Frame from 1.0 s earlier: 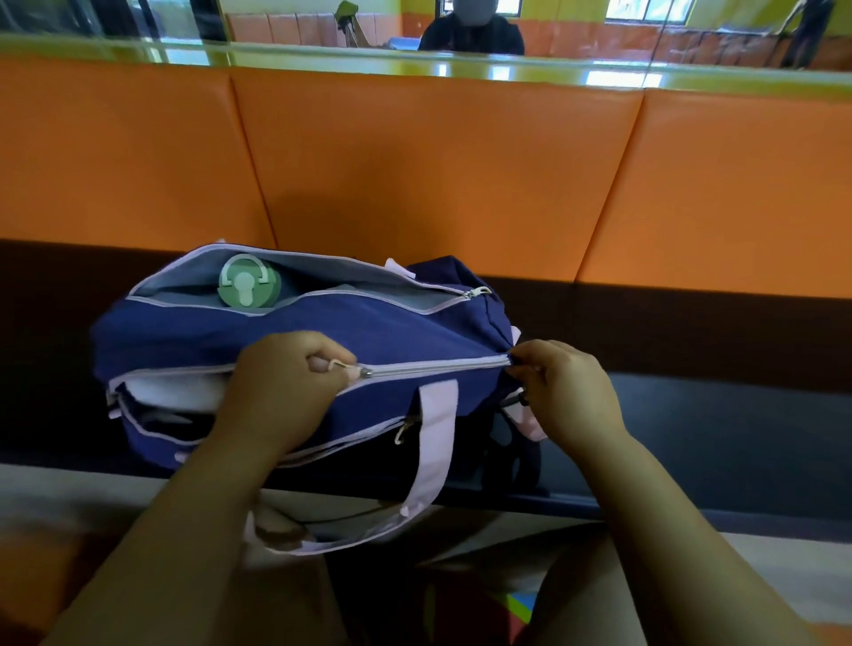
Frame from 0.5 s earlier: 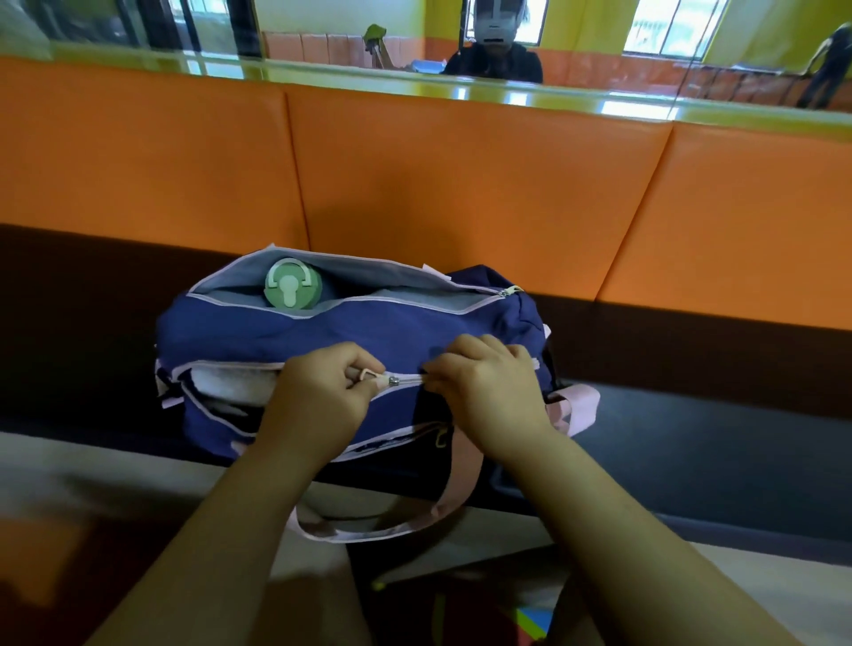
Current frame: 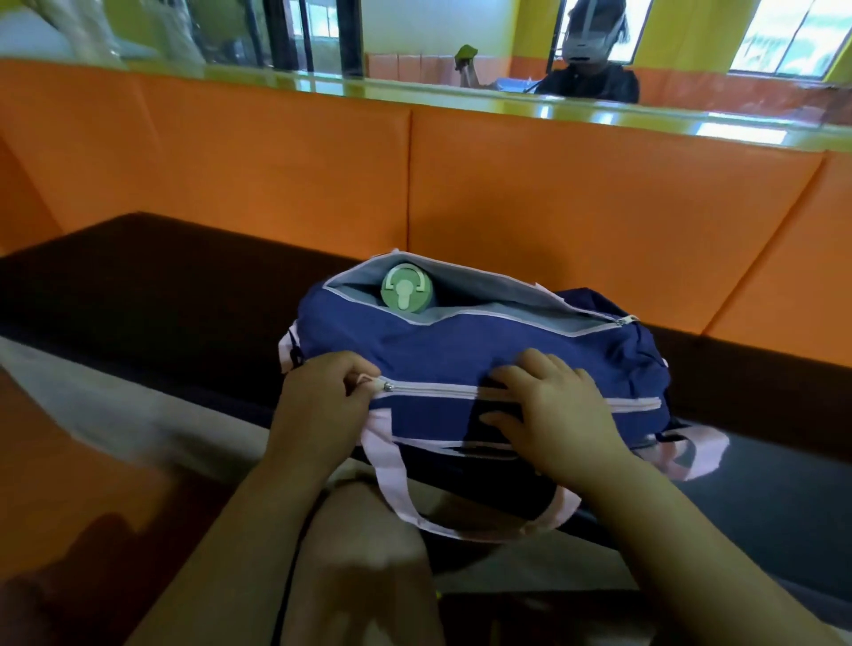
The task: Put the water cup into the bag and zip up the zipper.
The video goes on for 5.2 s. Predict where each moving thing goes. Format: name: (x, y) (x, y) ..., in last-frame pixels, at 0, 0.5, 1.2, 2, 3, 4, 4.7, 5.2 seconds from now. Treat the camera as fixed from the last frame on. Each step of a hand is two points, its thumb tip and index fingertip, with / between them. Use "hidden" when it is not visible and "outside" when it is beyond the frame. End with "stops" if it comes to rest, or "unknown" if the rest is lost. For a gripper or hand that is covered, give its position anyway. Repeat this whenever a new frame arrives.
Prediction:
navy duffel bag with pink straps: (477, 365) (480, 373) (466, 366) (466, 349) (465, 365) (468, 365) (467, 371) (467, 357)
left hand: (369, 375)/(378, 373) (281, 371)/(280, 360) (511, 325)/(508, 329) (630, 310)/(620, 320) (467, 284)/(454, 302) (317, 299)/(306, 285) (522, 508)/(525, 469) (533, 465)/(529, 431)
right hand: (498, 419)/(506, 387) (498, 405)/(504, 399) (607, 370)/(618, 369) (629, 345)/(648, 316) (539, 321)/(534, 321) (515, 335)/(507, 326) (600, 467)/(615, 429) (600, 428)/(612, 384)

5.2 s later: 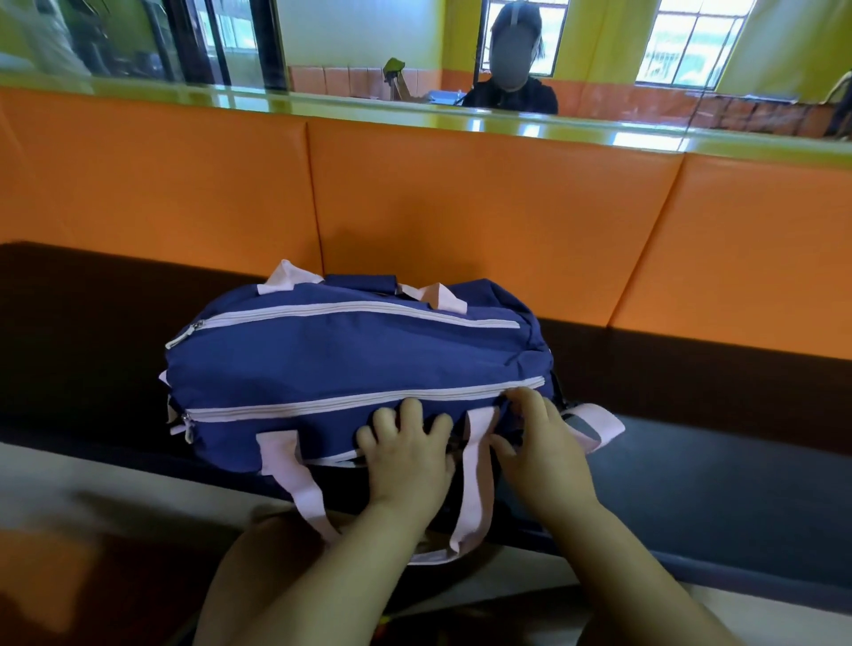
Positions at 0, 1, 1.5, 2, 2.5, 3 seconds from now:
navy duffel bag with pink straps: (359, 373) (351, 359) (369, 337) (382, 358) (404, 330) (407, 336)
left hand: (438, 475)/(430, 442) (402, 415)/(388, 425) (271, 363)/(255, 381) (301, 407)/(309, 347) (351, 336)/(357, 290) (363, 320)/(358, 302)
right hand: (495, 431)/(503, 385) (449, 395)/(436, 352) (468, 367)/(464, 347) (468, 424)/(463, 349) (473, 392)/(474, 318) (494, 351)/(488, 318)

